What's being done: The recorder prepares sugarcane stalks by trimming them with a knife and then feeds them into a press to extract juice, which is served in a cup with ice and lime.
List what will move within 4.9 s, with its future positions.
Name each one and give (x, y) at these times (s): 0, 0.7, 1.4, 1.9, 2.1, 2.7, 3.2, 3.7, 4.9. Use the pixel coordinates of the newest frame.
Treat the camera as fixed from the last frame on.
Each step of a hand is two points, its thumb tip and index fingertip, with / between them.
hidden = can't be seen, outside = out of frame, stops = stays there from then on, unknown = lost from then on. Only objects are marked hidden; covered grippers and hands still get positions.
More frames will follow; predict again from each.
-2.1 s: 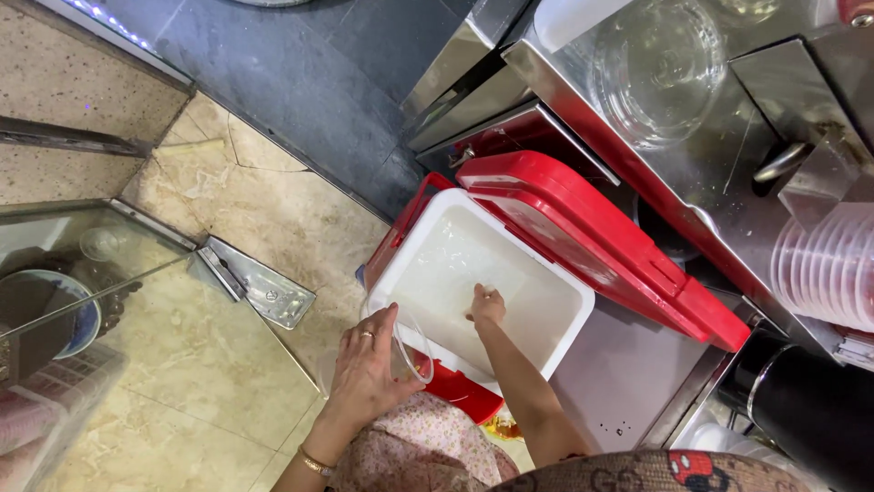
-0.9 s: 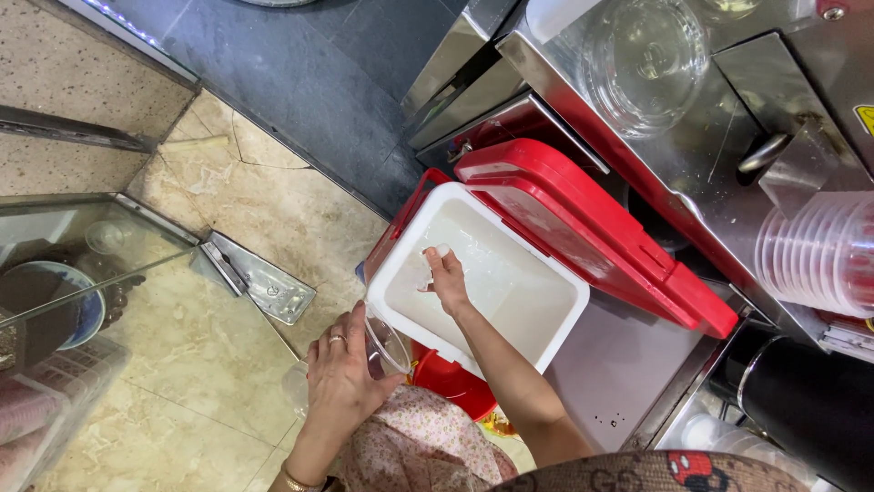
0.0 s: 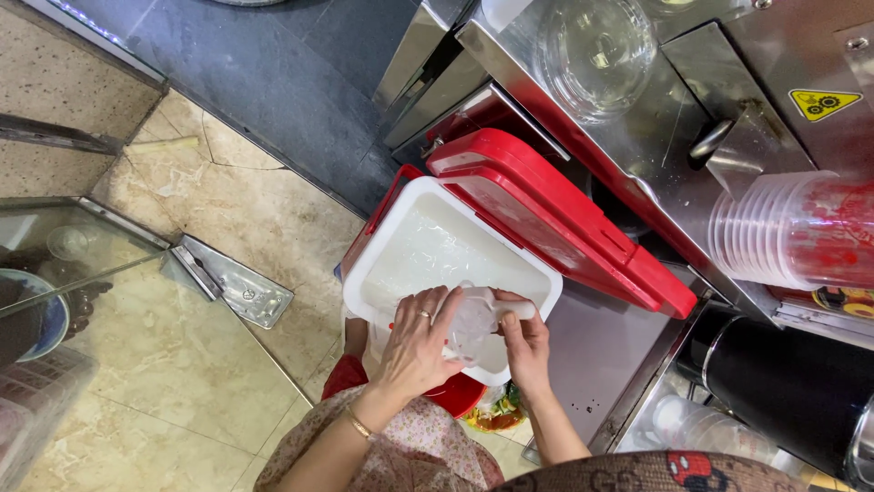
clear plastic cup: (467, 323) (333, 374) (327, 370) (328, 367) (334, 367) (391, 354) (380, 350) (377, 350) (390, 344)
translucent white ice scoop: (489, 313) (461, 256) (405, 261) (399, 268) (397, 274) (470, 335) (431, 275) (419, 247) (477, 277)
left hand: (469, 367)/(453, 285) (360, 402)/(290, 365) (354, 399)/(286, 358) (356, 393)/(292, 346) (364, 395)/(302, 346) (417, 380)/(364, 341) (398, 390)/(357, 357) (394, 388)/(359, 345) (417, 374)/(375, 319)
right hand: (507, 313)/(499, 296) (452, 254)/(457, 254) (402, 250)/(395, 251) (411, 254)/(405, 252) (426, 256)/(407, 256) (515, 363)/(513, 342) (434, 264)/(432, 270) (432, 240)/(424, 246) (509, 282)/(500, 267)

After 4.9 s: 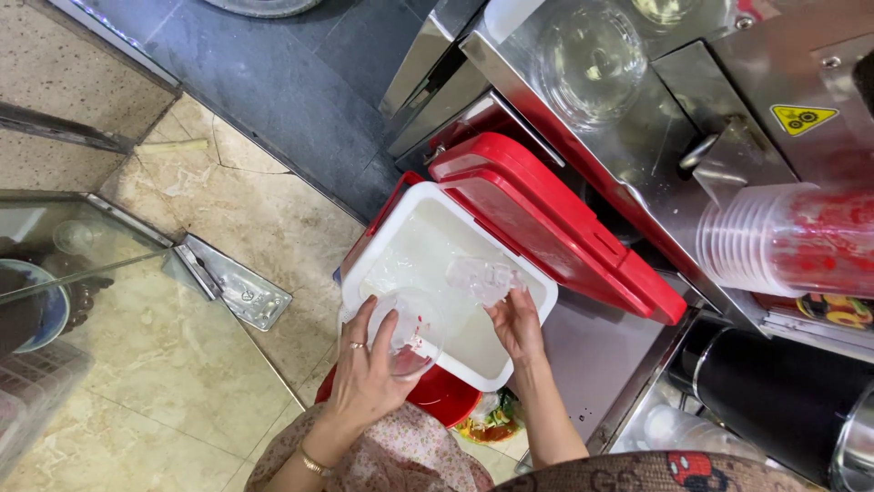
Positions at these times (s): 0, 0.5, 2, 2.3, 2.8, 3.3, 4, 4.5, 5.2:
clear plastic cup: (402, 336) (434, 320) (386, 331) (386, 333) (388, 335) (392, 338) (458, 327) (503, 352) (552, 449)
translucent white ice scoop: (485, 279) (515, 339) (451, 268) (425, 260) (447, 233) (450, 242) (514, 338) (541, 306) hidden
left hand: (426, 367)/(389, 310) (444, 356)/(409, 294) (405, 362)/(358, 323) (407, 363)/(358, 326) (411, 365)/(363, 328) (414, 365)/(369, 319) (455, 357)/(458, 290) (490, 388)/(510, 319) (534, 488)/(568, 390)
right hand: (517, 284)/(507, 270) (542, 372)/(549, 353) (455, 252)/(459, 256) (429, 251)/(431, 257) (465, 234)/(473, 252) (475, 259)/(464, 252) (564, 364)/(549, 344) (583, 329)/(573, 315) (486, 441)/(497, 423)

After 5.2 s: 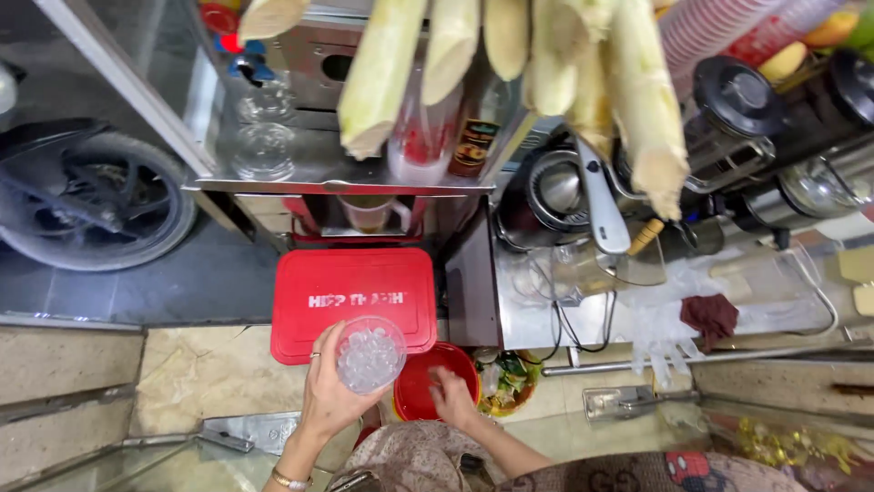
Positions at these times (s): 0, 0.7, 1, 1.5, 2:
clear plastic cup: (369, 355) (550, 331) (555, 330) (562, 331) (564, 334)
left hand: (386, 383)/(340, 321) (558, 363)/(549, 304) (548, 363)/(550, 312) (553, 334)/(558, 326) (549, 328)/(551, 319)
right hand: (435, 388)/(431, 371) (592, 328)/(569, 319) (586, 334)/(573, 323) (592, 336)/(585, 330) (601, 344)/(596, 338)

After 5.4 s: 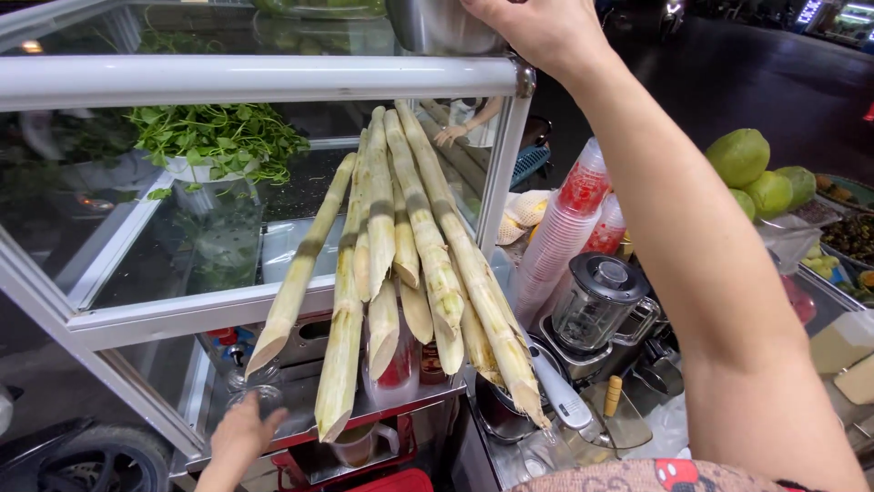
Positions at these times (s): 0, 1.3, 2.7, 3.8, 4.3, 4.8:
steel bowl of limes: (448, 23) outside (171, 298) hidden hidden hidden
small knife: hidden hidden hidden hidden (624, 488) outside
left hand: (284, 412)/(252, 394) outside outside outside outside/(542, 490) outside
right hand: outside outside (451, 334)/(406, 285) (629, 392)/(637, 387) outside outside

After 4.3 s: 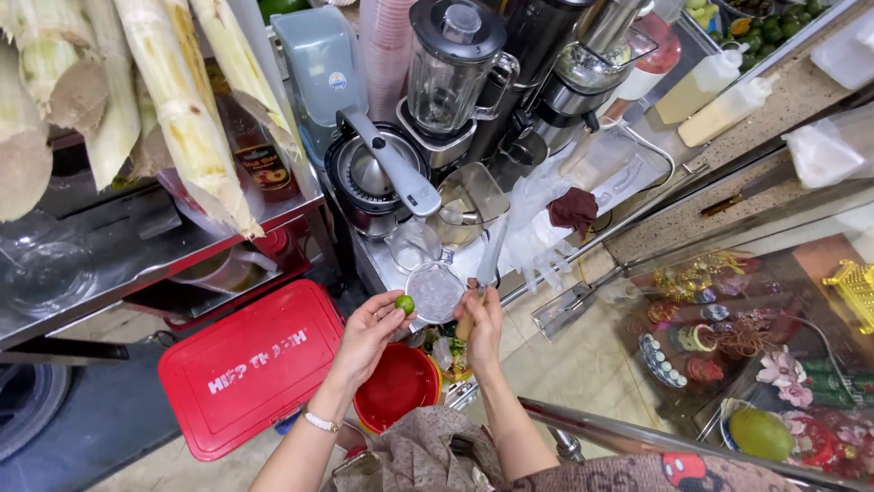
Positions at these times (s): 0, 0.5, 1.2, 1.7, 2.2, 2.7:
small green lime: (404, 303) (408, 357) (422, 378) (434, 390) (437, 390) (379, 388)
small knife: (483, 271) (413, 357) (429, 378) (440, 387) (442, 385) (483, 280)
left hand: (399, 312)/(403, 294) (405, 359)/(410, 347) (419, 385)/(421, 373) (431, 395)/(435, 388) (432, 394)/(438, 388) (375, 392)/(378, 380)
right hand: (475, 299)/(476, 286) (419, 395)/(427, 353) (431, 405)/(436, 376) (443, 410)/(441, 393) (445, 400)/(446, 388) (474, 296)/(499, 284)

